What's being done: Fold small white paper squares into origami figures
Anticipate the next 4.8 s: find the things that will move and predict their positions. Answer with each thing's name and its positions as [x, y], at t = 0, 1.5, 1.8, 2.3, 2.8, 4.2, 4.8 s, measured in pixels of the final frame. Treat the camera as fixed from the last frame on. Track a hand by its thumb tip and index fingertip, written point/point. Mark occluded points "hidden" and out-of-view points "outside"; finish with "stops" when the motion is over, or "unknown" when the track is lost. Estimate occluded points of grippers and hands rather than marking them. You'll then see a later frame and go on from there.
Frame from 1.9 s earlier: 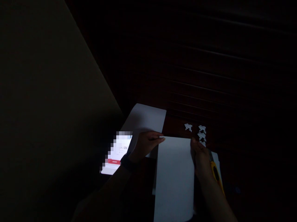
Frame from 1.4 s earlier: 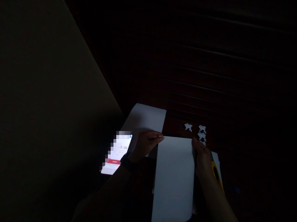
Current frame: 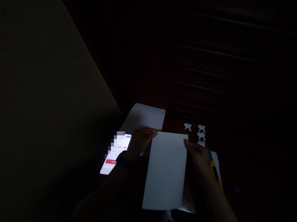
white paper sheet folded in half: [166, 171] [170, 159] [170, 158] [174, 164] [167, 191] [167, 193] [173, 190]
left hand: [158, 133]/[157, 132] [158, 134]/[157, 139] stops
right hand: [187, 142]/[185, 148] [186, 142]/[184, 146] [187, 142]/[185, 146] [187, 143]/[185, 149] [173, 161]/[179, 170] [167, 169]/[169, 175] [176, 162]/[177, 169]

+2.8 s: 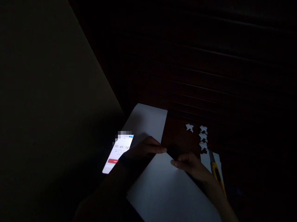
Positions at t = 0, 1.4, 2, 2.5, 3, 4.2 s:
white paper sheet folded in half: [169, 192] [169, 194] [175, 192] [169, 184] [177, 166] [171, 148]
right hand: [175, 162]/[181, 171] [169, 170]/[170, 177] [178, 164]/[179, 170] [177, 157]/[177, 162] [189, 146]/[187, 147] [189, 144]/[188, 144]

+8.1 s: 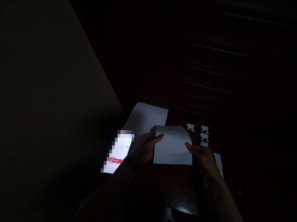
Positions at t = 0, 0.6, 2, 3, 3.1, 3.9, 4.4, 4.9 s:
white paper sheet folded in half: [173, 146] [171, 145] [168, 142] [166, 141] [166, 142] [172, 186] hidden hidden
right hand: [188, 146]/[188, 150] [187, 145]/[187, 151] [186, 148]/[188, 158] [182, 152]/[184, 162] [181, 154]/[184, 165] [197, 176]/[194, 176] unknown

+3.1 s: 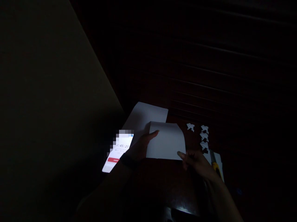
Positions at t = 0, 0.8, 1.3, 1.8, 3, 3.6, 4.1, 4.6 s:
white paper sheet folded in half: [166, 141] [171, 186] hidden hidden hidden hidden hidden hidden
left hand: [158, 132]/[163, 135] [145, 167]/[155, 158] unknown
right hand: [181, 153]/[184, 165] [196, 175]/[193, 175] unknown

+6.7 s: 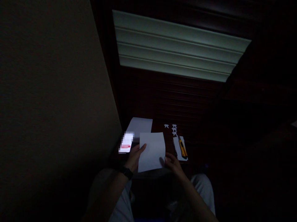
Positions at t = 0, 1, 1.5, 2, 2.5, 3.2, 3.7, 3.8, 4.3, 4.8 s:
left hand: [145, 146]/[148, 144] [149, 158]/[147, 158] [147, 158]/[146, 156] [147, 157]/[146, 156] [146, 154]/[145, 152] [156, 163]/[157, 153] [146, 164]/[147, 155] [144, 164]/[146, 155] [146, 165]/[149, 155] [141, 163]/[143, 155]
right hand: [167, 158]/[165, 155] [162, 157]/[161, 154] [161, 156]/[159, 153] [169, 155]/[166, 153] [171, 155]/[169, 153] unknown

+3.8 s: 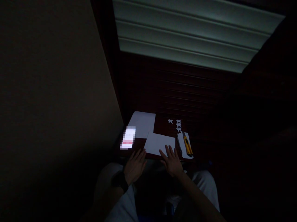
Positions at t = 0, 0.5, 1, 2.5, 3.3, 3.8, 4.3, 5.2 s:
white paper sheet folded in half: [160, 144] [161, 145] [160, 145] [160, 145] [159, 145] [159, 145] [159, 145] [161, 137]
left hand: [147, 162]/[149, 152] [149, 163]/[152, 152] [144, 161]/[146, 152] [160, 161]/[162, 151] [159, 161]/[161, 151] [159, 161]/[161, 151] [159, 160]/[161, 151] [158, 141]/[162, 132]

